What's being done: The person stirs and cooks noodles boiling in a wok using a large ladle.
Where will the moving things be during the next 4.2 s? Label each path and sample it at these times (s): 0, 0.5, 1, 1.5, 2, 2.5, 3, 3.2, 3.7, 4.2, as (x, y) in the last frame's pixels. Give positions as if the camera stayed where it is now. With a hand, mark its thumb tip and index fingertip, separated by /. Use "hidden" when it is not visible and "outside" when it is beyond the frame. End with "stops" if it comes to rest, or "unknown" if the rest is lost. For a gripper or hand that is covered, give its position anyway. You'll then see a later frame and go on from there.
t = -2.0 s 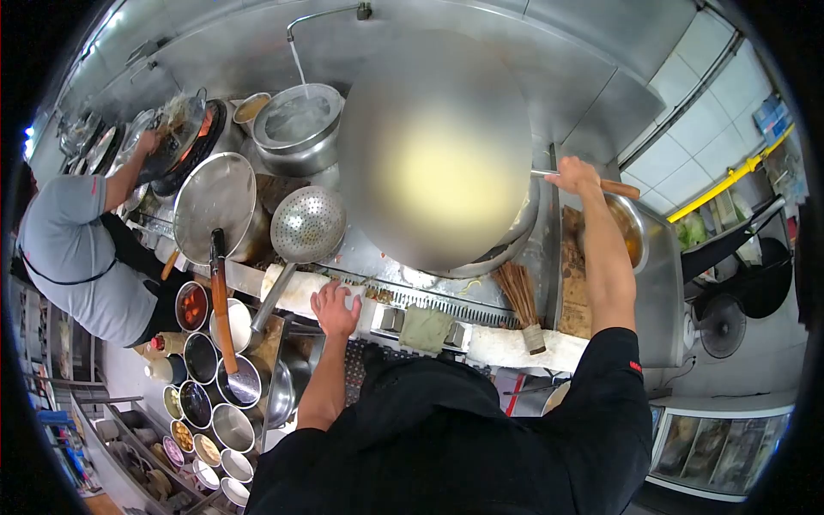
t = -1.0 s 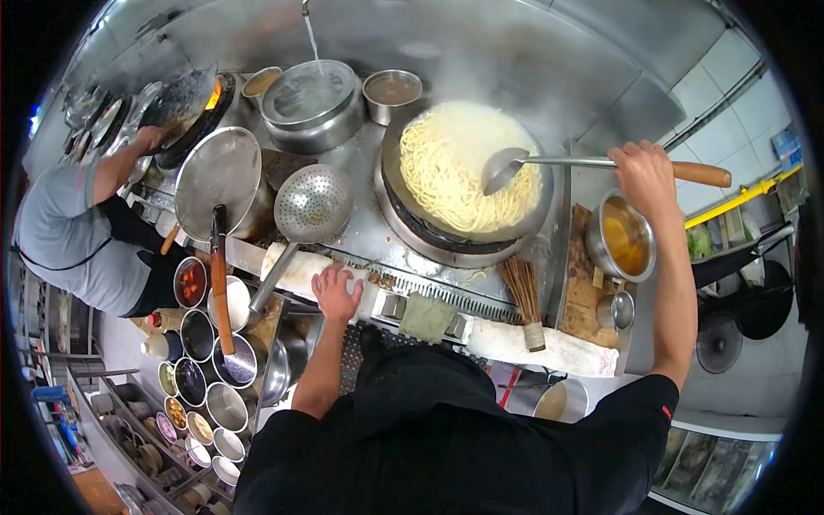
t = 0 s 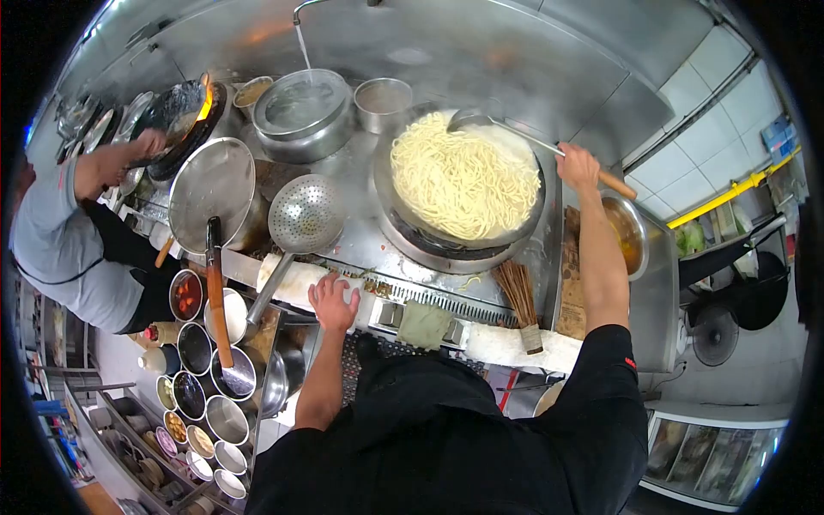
steel ladle with wooden handle: (534, 140) (531, 160) (555, 147) hidden hidden hidden hidden (564, 140) (563, 145) (554, 182)
right hand: (559, 158)/(560, 149) (551, 172)/(560, 169) (589, 154)/(592, 144) unknown

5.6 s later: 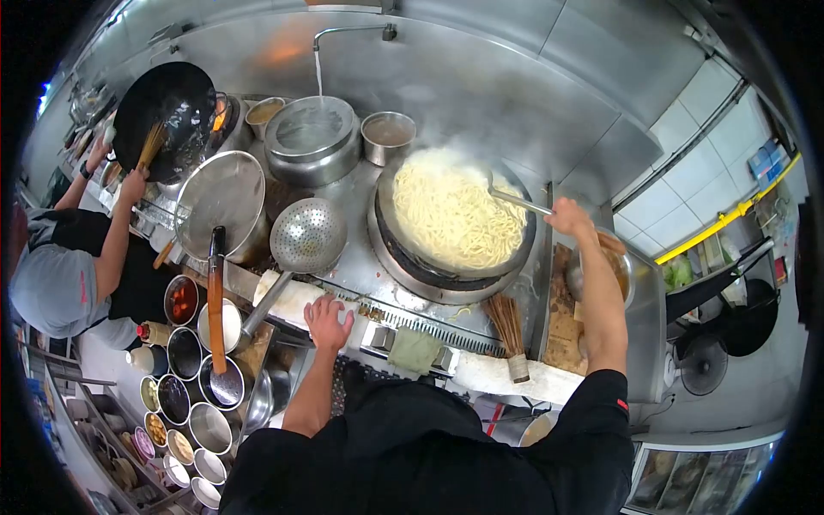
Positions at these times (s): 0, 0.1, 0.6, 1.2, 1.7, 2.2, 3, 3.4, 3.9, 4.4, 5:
steel ladle with wooden handle: (534, 207) (534, 209) (538, 201) (571, 174) (548, 223) (561, 219) (556, 225) (563, 179) (524, 201) (527, 181) (523, 151)
right hand: (550, 216)/(558, 211) (549, 217)/(557, 214) (560, 213)/(568, 210) (596, 184)/(597, 180) (560, 233)/(566, 229) (586, 231)/(591, 227) (587, 233)/(587, 232) (590, 189)/(585, 183) (536, 209)/(543, 204) (550, 187)/(556, 180) (545, 161)/(546, 154)

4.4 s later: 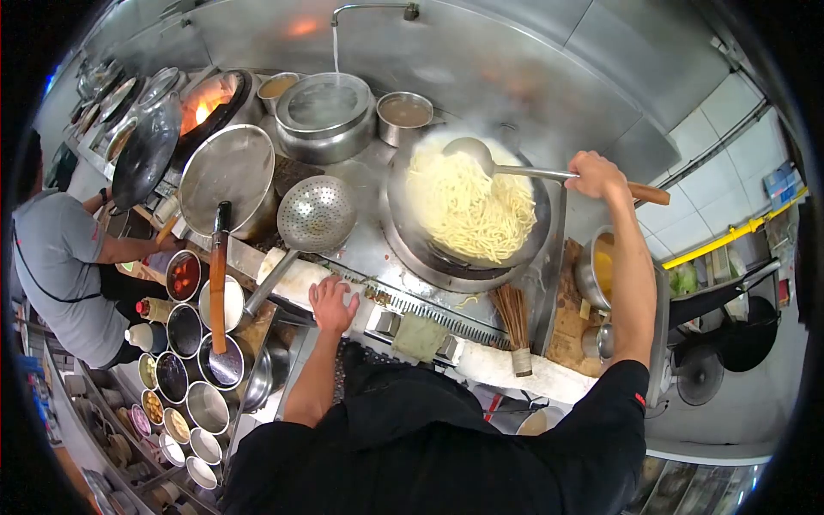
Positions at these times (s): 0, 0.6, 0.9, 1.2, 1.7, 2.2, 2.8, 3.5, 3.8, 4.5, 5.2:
steel ladle with wooden handle: (547, 174) (544, 143) (518, 178) (519, 191) (545, 184) (573, 153) (547, 205) (588, 191) (586, 173) (569, 213) (581, 230)
right hand: (570, 183)/(577, 175) (566, 155)/(568, 149) (536, 189)/(543, 182) (537, 200)/(547, 204) (573, 195)/(581, 191) (596, 169)/(598, 162) (561, 221)/(570, 223) (627, 206)/(624, 196) (616, 193)/(617, 182) (586, 225)/(592, 223) (616, 261)/(616, 247)

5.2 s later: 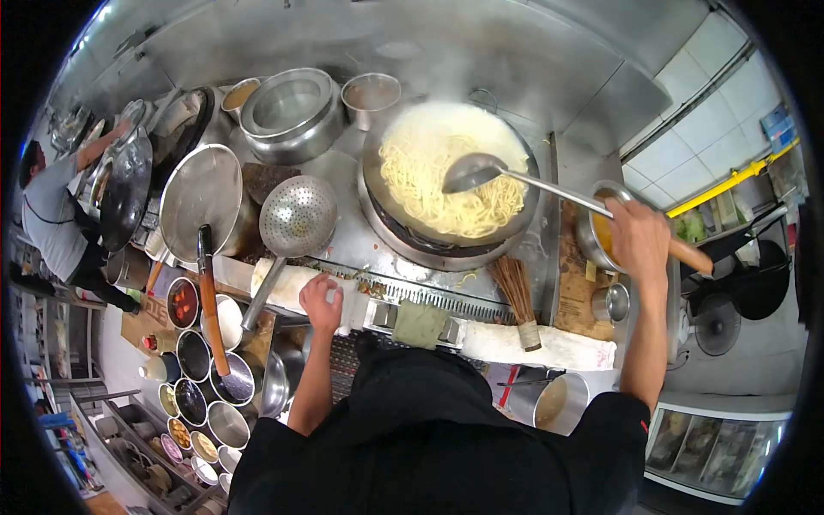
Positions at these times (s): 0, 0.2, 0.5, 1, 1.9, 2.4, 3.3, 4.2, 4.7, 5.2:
steel ladle with wooden handle: (569, 196) (559, 235) (555, 246) (570, 263) (574, 242) (546, 144) (546, 157) (538, 136) (540, 181) (552, 155)
left hand: (338, 290)/(332, 286) (315, 246)/(313, 240) (415, 153)/(414, 150) (431, 170)/(428, 163) (462, 57)/(463, 48) (351, 281)/(337, 261) (350, 301)/(345, 285) stops
right hand: (612, 226)/(611, 211) (603, 263)/(600, 244) (588, 290)/(593, 274) (585, 320)/(595, 310) (584, 296)/(595, 285) (566, 166)/(567, 155) (577, 166)/(582, 157) (568, 150)/(566, 138) (552, 194)/(561, 193) (581, 167)/(585, 157)

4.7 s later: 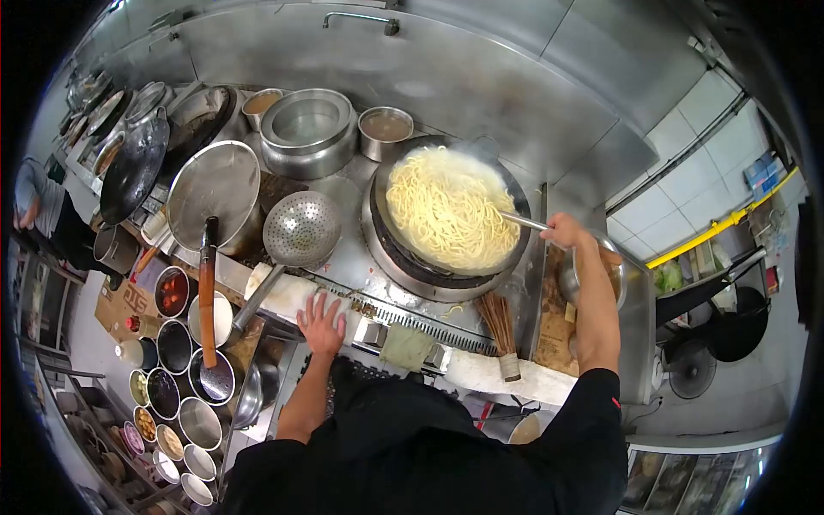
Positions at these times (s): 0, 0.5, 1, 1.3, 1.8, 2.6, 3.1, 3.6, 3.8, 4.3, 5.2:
steel ladle with wooden handle: (532, 224) (547, 199) (562, 214) (542, 228) (532, 213) (534, 219) (549, 206) (528, 238) (528, 237) (529, 203) (517, 216)
right hand: (542, 236)/(550, 236) (571, 211)/(575, 203) (599, 232)/(585, 212) (570, 245)/(560, 227) (559, 234)/(550, 218) (569, 241)/(558, 223) (566, 234)/(564, 217) (537, 251)/(542, 254) (537, 258)/(541, 260) (555, 232)/(559, 220) (529, 224)/(539, 225)

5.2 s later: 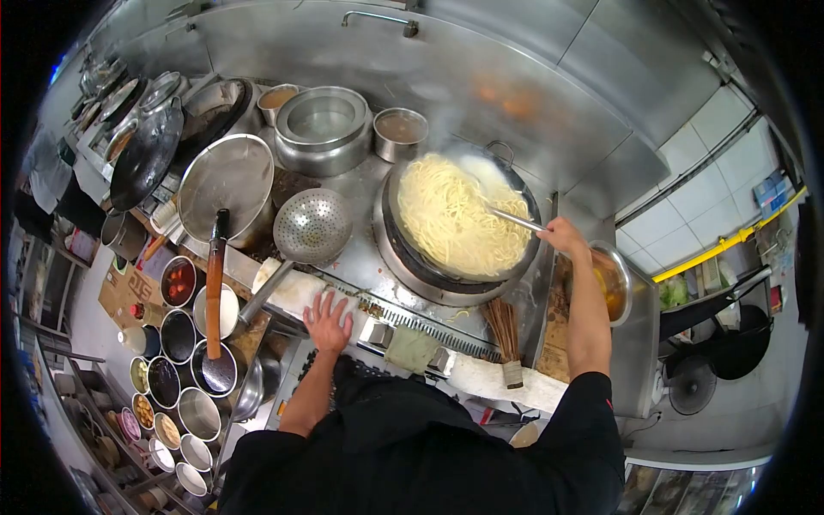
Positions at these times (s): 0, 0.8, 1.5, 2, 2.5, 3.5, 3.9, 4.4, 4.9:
steel ladle with wooden handle: (528, 224) (578, 183) (550, 215) (555, 215) (557, 204) (548, 171) (542, 225) (568, 217) (565, 194)
right hand: (540, 233)/(549, 234) (607, 205)/(612, 195) (571, 234)/(576, 226) (579, 229)/(587, 220) (585, 217)/(589, 209) (568, 183)/(572, 177) (558, 239)/(565, 233) (585, 230)/(591, 223) (600, 206)/(603, 196)

